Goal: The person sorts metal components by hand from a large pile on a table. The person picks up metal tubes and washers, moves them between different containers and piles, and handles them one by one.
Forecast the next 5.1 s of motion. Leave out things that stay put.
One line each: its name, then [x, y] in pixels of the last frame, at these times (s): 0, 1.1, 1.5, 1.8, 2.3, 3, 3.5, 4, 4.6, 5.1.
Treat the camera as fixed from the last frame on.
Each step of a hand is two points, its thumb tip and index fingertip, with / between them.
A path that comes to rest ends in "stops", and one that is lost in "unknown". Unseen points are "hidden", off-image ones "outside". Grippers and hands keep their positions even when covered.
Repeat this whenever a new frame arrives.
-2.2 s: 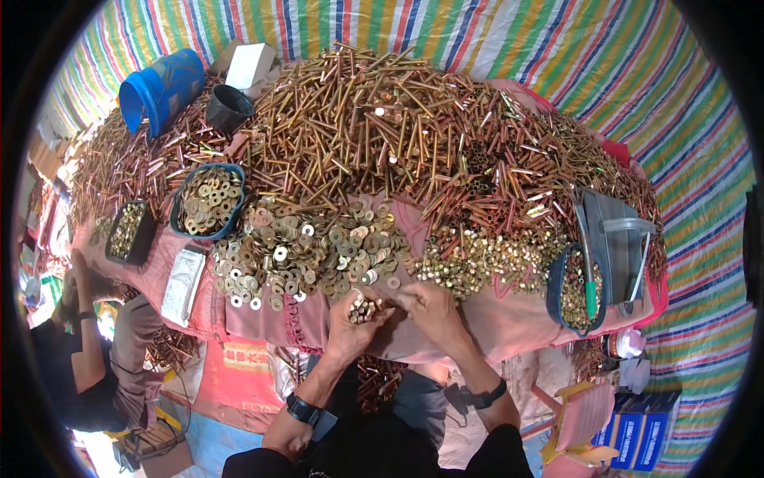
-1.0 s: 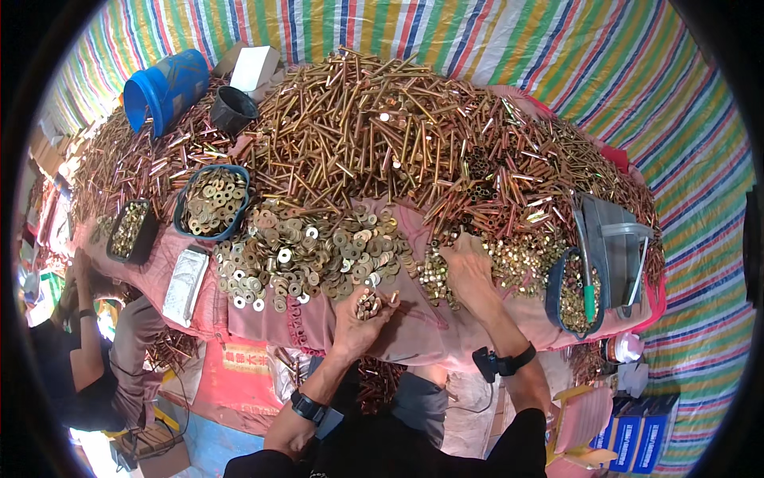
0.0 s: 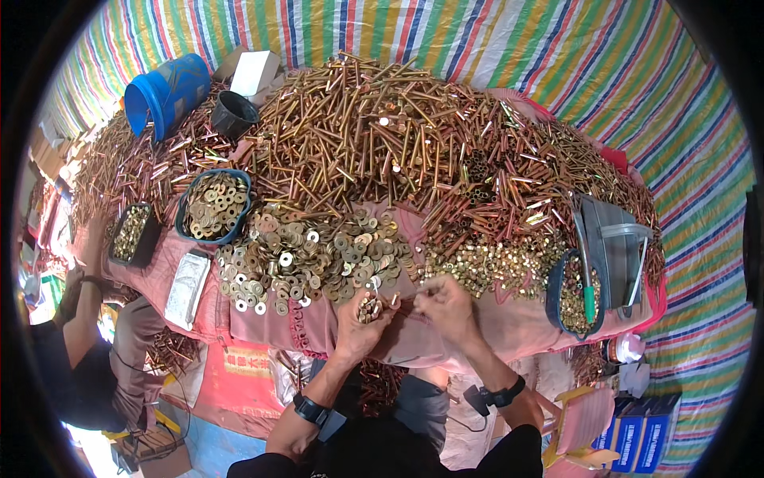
copper-colored metal tube: [418, 294] [390, 304] hidden hidden hidden hidden hidden hidden hidden hidden
right hand: [419, 297]/[424, 289] [397, 305]/[391, 282] [424, 279]/[418, 266] [416, 275]/[412, 262] [395, 301]/[390, 291] [397, 305]/[392, 295] [387, 308]/[397, 296] [395, 308]/[396, 296] [386, 320]/[400, 303] [388, 325]/[402, 308]

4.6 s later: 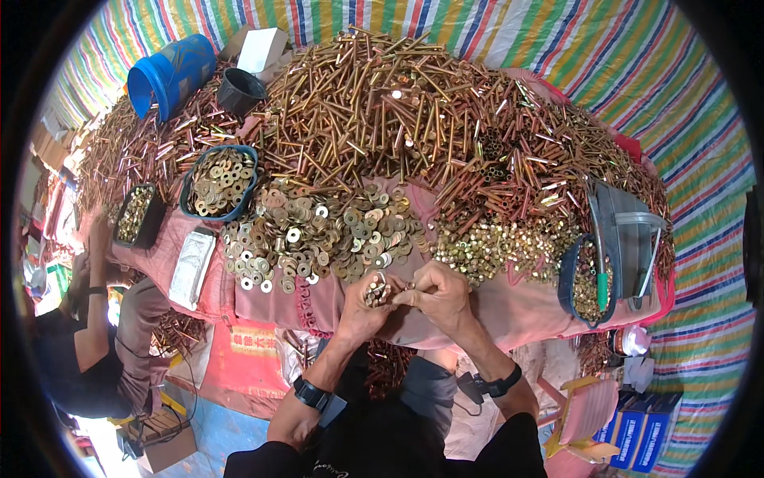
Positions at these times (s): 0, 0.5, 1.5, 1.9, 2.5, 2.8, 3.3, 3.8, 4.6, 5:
flat metal washer: hidden hidden [406, 256] [422, 279] [402, 287] [407, 289] [413, 295] hidden hidden hidden
copper-colored metal tube: hidden hidden hidden hidden hidden hidden hidden hidden [427, 279] [401, 296]
left hand: [402, 296]/[398, 292] [399, 302]/[396, 296] [395, 297]/[387, 277] [408, 292]/[398, 285] [401, 302]/[396, 289] [401, 306]/[398, 290] [401, 307]/[399, 299] [403, 306]/[397, 299] [404, 305]/[398, 297] [404, 308]/[397, 293]
right hand: [396, 299]/[411, 282] [398, 305]/[413, 287] [410, 257]/[410, 246] [425, 266]/[418, 271] [404, 288]/[404, 286] [413, 291]/[411, 285] [418, 292]/[418, 288] [470, 242]/[465, 230] [428, 281]/[440, 252] [407, 303]/[408, 291]

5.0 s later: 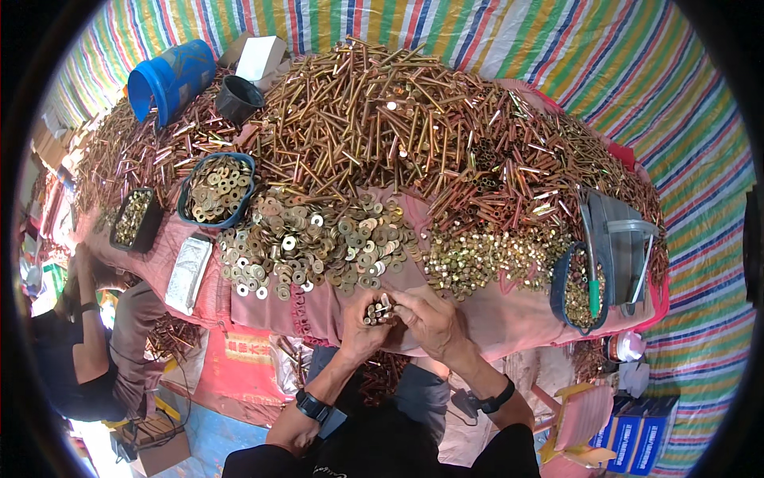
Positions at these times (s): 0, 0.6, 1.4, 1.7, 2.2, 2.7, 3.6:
small brass nut: hidden hidden hidden [419, 273] [408, 291] [411, 289] [404, 295]
right hand: [400, 310]/[401, 299] [419, 253]/[430, 253] [427, 268]/[427, 260] [417, 280]/[419, 268] [413, 298]/[408, 282] [414, 295]/[413, 276] [410, 301]/[411, 289]

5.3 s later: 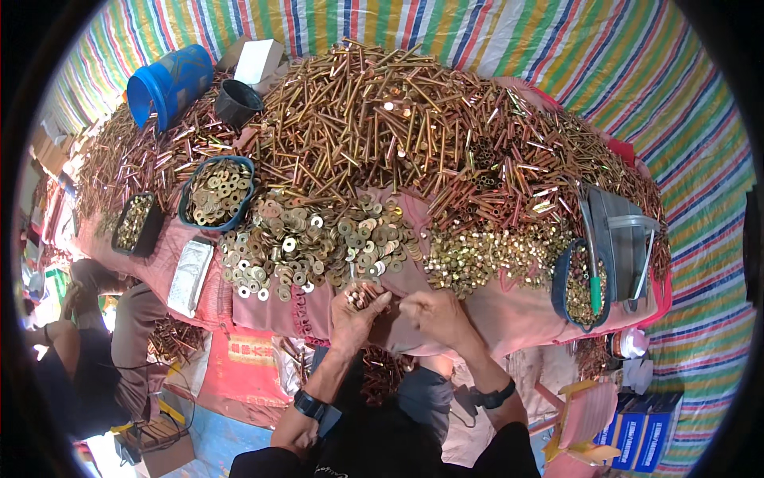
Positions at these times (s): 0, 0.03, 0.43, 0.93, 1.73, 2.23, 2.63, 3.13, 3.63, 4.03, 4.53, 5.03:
bunch of metal bolts: [361, 299] [361, 299] [368, 300] [374, 301] [375, 306] [381, 308] [383, 309] [381, 305] [383, 307] [376, 308] stops
copper-colored metal tube: hidden hidden hidden hidden hidden hidden [442, 200] [438, 260] [403, 294] [397, 299] stops
left hand: [388, 297]/[381, 292] [388, 297]/[381, 292] [395, 297]/[386, 286] [400, 301]/[390, 290] [398, 307]/[388, 297] [401, 310]/[392, 300] [402, 310]/[392, 301] [402, 306]/[391, 300] [397, 309]/[391, 295] stops
right hand: [405, 303]/[407, 301] [403, 299]/[407, 298] [398, 271]/[402, 256] [406, 281]/[406, 281] [406, 286]/[407, 281] [438, 263]/[441, 258] [456, 213]/[439, 204] [440, 258]/[447, 251] [409, 292]/[408, 269] [428, 250]/[431, 245] [429, 233]/[434, 232] [410, 285]/[403, 272]

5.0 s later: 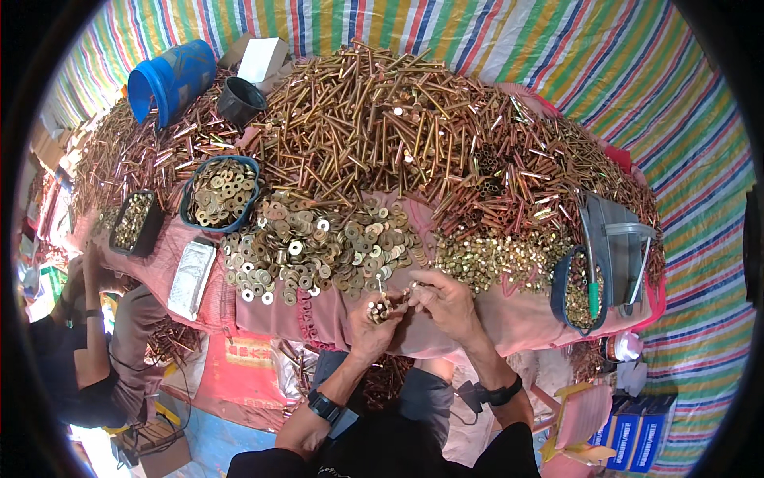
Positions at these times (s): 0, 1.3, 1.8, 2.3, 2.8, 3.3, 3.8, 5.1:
copper-colored metal tube: [400, 299] [402, 301] [417, 301] [415, 304] hidden hidden hidden hidden
flat metal washer: hidden hidden hidden hidden hidden [414, 228] [409, 301] [409, 301]
right hand: [416, 290]/[409, 276] [403, 309]/[413, 299] [401, 308]/[416, 297] [407, 308]/[415, 296] [429, 277]/[430, 273] [417, 223]/[419, 224] [414, 294]/[412, 305] [459, 240]/[459, 230]

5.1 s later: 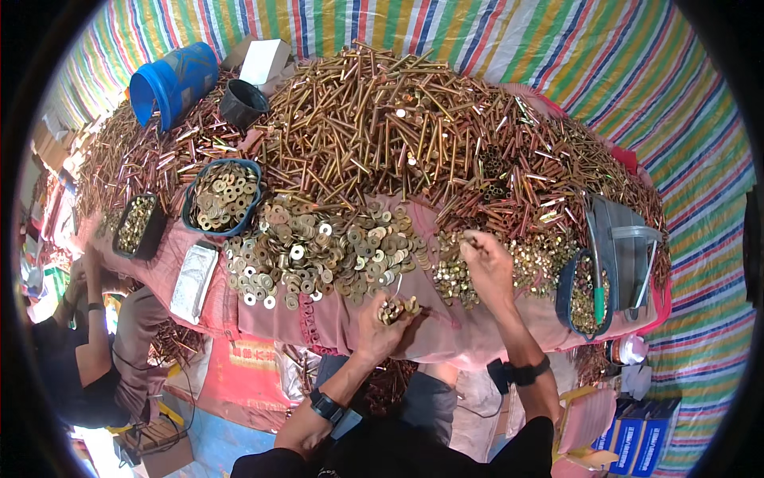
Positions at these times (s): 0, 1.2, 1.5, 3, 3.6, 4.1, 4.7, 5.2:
bunch of metal bolts: [390, 312] [384, 317] [392, 320] [389, 320] [382, 317] [374, 309] [370, 304] [363, 303]
copper-colored metal tube: [470, 241] [405, 301] [411, 308] [421, 304] [417, 303] [414, 336] hidden hidden
left hand: [406, 313]/[398, 307] [409, 317]/[399, 314] [407, 317]/[406, 302] [406, 320]/[406, 306] [398, 318]/[403, 304] [401, 305]/[394, 306] [394, 302]/[387, 303] [388, 303]/[378, 303]
right hand: [463, 245]/[463, 234] [414, 303]/[414, 292] [433, 251]/[440, 249] [409, 309]/[417, 297] [403, 313]/[418, 301] [420, 313]/[423, 310] [426, 445]/[445, 436] outside

